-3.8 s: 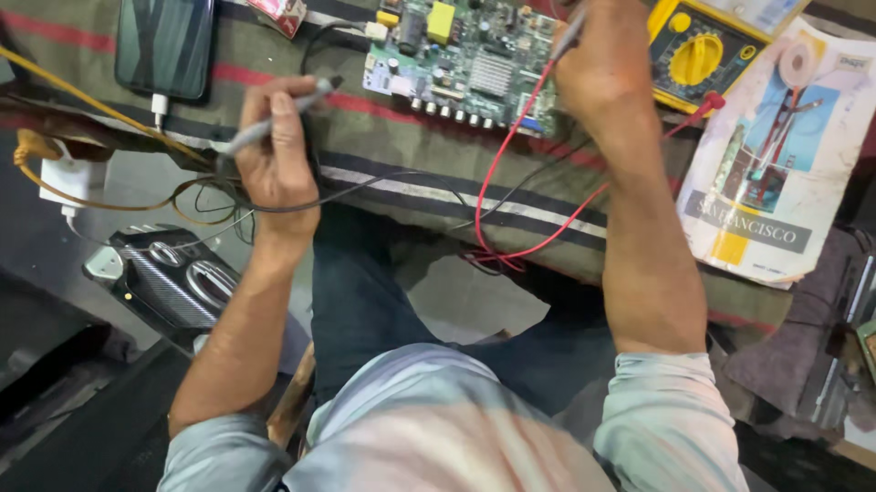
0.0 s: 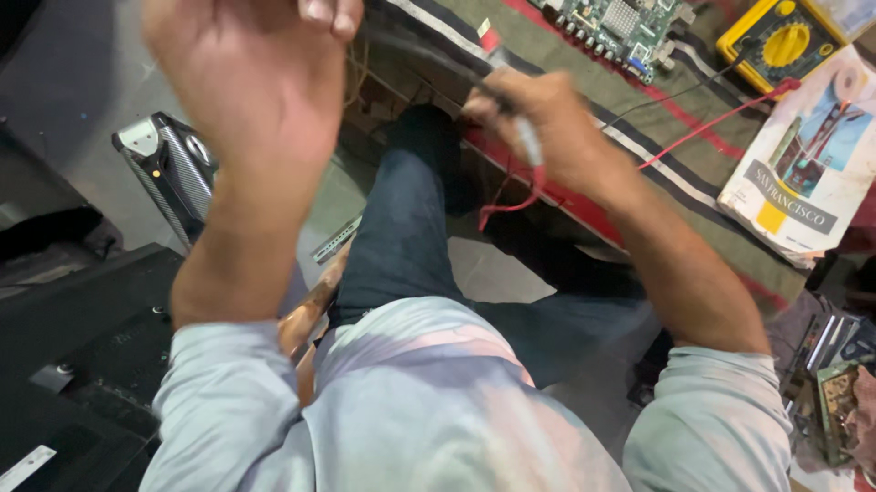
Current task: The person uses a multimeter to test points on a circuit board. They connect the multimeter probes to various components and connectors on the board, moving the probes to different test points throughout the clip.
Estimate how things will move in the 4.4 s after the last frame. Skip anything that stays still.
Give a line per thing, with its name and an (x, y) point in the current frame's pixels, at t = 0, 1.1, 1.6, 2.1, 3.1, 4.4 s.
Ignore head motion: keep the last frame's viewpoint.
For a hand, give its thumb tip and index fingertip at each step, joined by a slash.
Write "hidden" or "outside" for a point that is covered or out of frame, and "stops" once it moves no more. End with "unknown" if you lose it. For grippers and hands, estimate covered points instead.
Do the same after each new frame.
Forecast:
red multimeter probe: (517, 116) (516, 64) (393, 113) (532, 60) (320, 133) (341, 80)
black power cord with plug: (424, 44) (227, 114) (366, 170) (343, 122) (290, 71) (330, 40)
left hand: outside/(254, 2) outside (323, 204)/(315, 148) (177, 204)/(204, 197) (260, 85)/(268, 46) unknown
right hand: (488, 112)/(476, 112) (497, 66)/(489, 48) (410, 147)/(372, 119) (502, 67)/(507, 59) (349, 159)/(300, 148) (292, 38)/(296, 37)

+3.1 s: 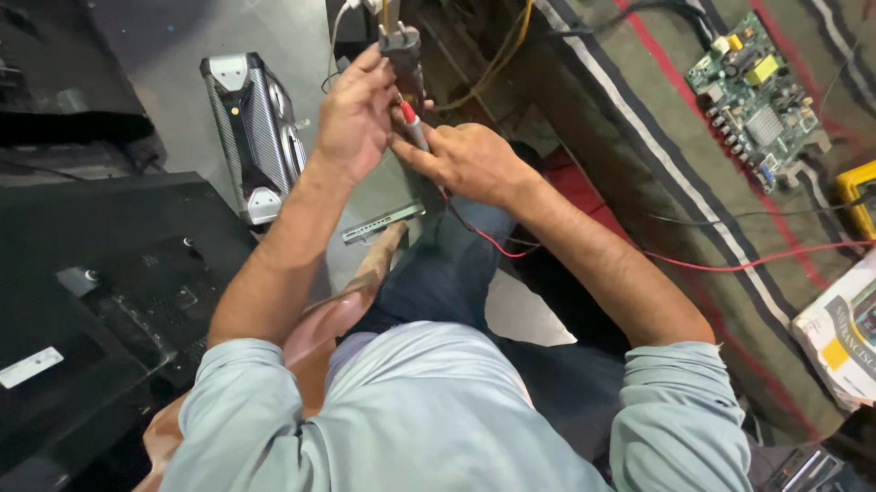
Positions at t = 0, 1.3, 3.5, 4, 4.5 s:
red multimeter probe: (415, 130) (453, 87) (447, 66) stops
black power cord with plug: (402, 61) (421, 22) (424, 16) (430, 15) (426, 5)
right hand: (431, 163)/(393, 138) (424, 35)/(424, 34) (418, 26)/(438, 45) stops

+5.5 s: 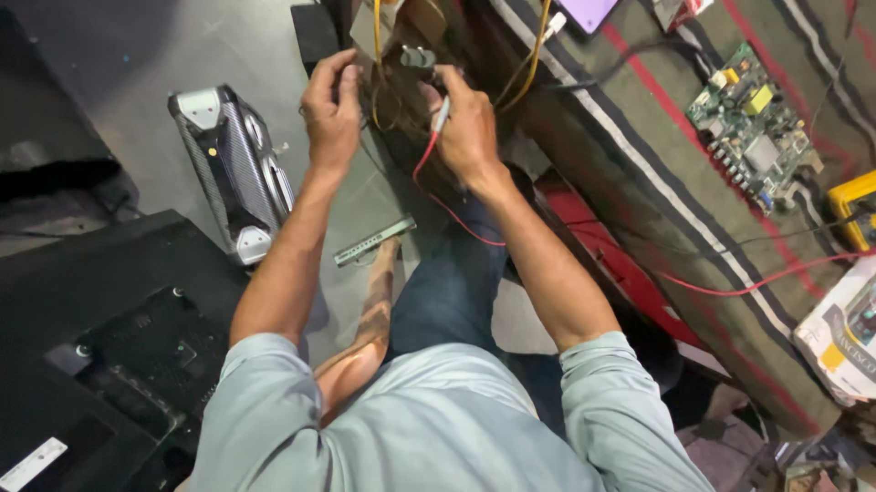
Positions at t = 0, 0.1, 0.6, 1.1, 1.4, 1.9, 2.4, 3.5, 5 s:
red multimeter probe: (443, 109) (457, 131) (404, 153) (461, 197) (468, 204) (492, 218) (561, 236) outside hidden
black multimeter probe: hidden hidden hidden hidden (436, 207) (454, 241) (507, 228) (682, 117) (645, 87)
black power cord with plug: (427, 66) (437, 88) (280, 76) (335, 99) (334, 102) (342, 106) (389, 123) stops
left hand: (356, 56)/(355, 37) (347, 79)/(349, 67) (293, 67)/(303, 80) (365, 6)/(360, 36) (361, 1)/(355, 37) outside/(366, 13) outside (733, 102)/(749, 76) (695, 73)/(707, 73)
right hand: (428, 85)/(429, 74) (437, 112)/(438, 110) (375, 150)/(378, 138) (437, 190)/(433, 178) (444, 209)/(435, 189) (466, 211)/(459, 204) (520, 230)/(527, 213) outside outside

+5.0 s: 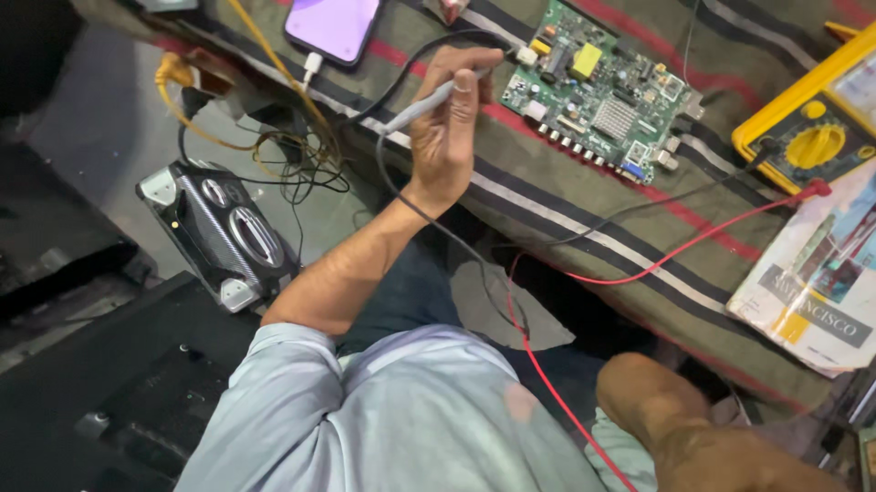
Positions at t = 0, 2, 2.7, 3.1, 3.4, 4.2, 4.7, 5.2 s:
red multimeter probe: hidden (726, 151) (718, 147) (715, 153) (720, 153) (774, 146) (717, 151) (808, 160)
black multimeter probe: (427, 104) (510, 38) (492, 28) (455, 27) (469, 119) (446, 42) (487, 8) outside
left hand: (466, 76)/(495, 65) (521, 22)/outside (491, 16)/outside (470, 7)/outside (514, 93)/(504, 70) (505, 32)/(502, 16) outside outside
right hand: outside (662, 157)/(705, 124) (648, 164)/(688, 137) (646, 168)/(691, 132) (645, 172)/(693, 132) (732, 131)/(751, 114) (647, 158)/(699, 124) (781, 139)/(813, 101)

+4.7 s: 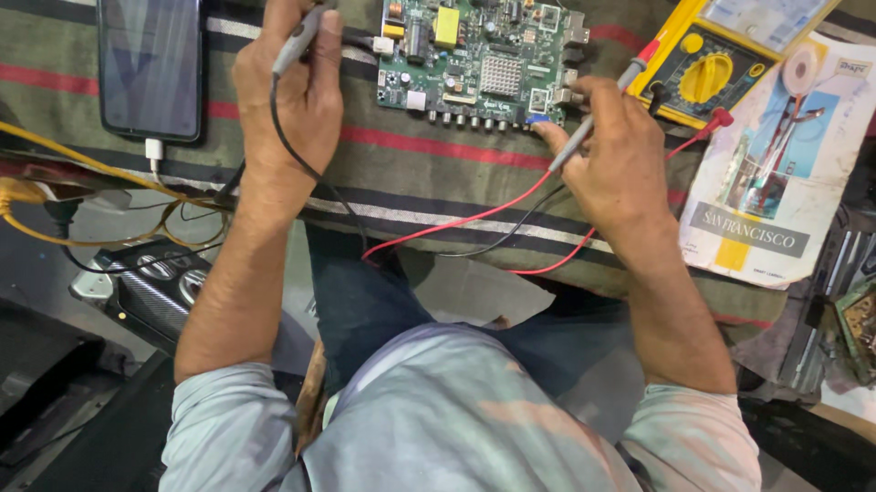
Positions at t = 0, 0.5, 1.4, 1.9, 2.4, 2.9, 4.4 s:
red multimeter probe: (602, 107) (677, 107) (690, 71) (618, 68) (610, 66) (572, 69) (526, 64)
black multimeter probe: (301, 38) (261, 31) (379, 74) (370, 66) (342, 74) (371, 95) (345, 88)
left hand: (329, 12)/(326, 8) (321, 8)/(329, 12) (431, 65)/(420, 74) (424, 65)/(408, 77) (394, 68)/(381, 86) (414, 85)/(392, 94) (402, 77)/(381, 93)
right hand: (539, 131)/(577, 84) (645, 94)/(667, 43) (638, 27)/(640, 22) (580, 53)/(575, 45) (573, 55)/(565, 48) (529, 55)/(531, 38) (496, 53)/(502, 30)

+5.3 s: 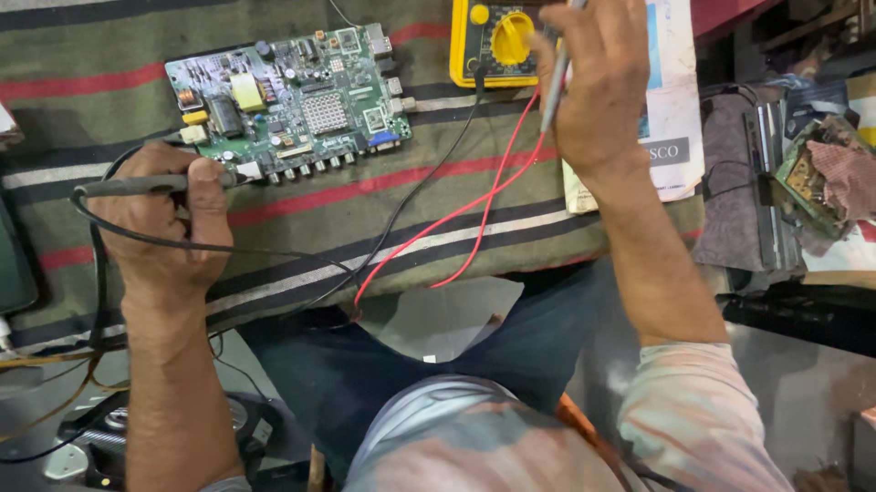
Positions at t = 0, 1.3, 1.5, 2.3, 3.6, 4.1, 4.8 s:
red multimeter probe: (558, 71) (367, 69) (373, 75) (357, 80) (389, 76) (379, 77) (374, 84)
black multimeter probe: (151, 184) (175, 173) (176, 174) (172, 180) (173, 176) (173, 177) (165, 181)
right hand: (539, 49)/(542, 22) (314, 65)/(306, 57) (322, 73)/(315, 63) (306, 80)/(303, 65) (336, 73)/(335, 73) (325, 77)/(323, 71) (332, 85)/(331, 76)

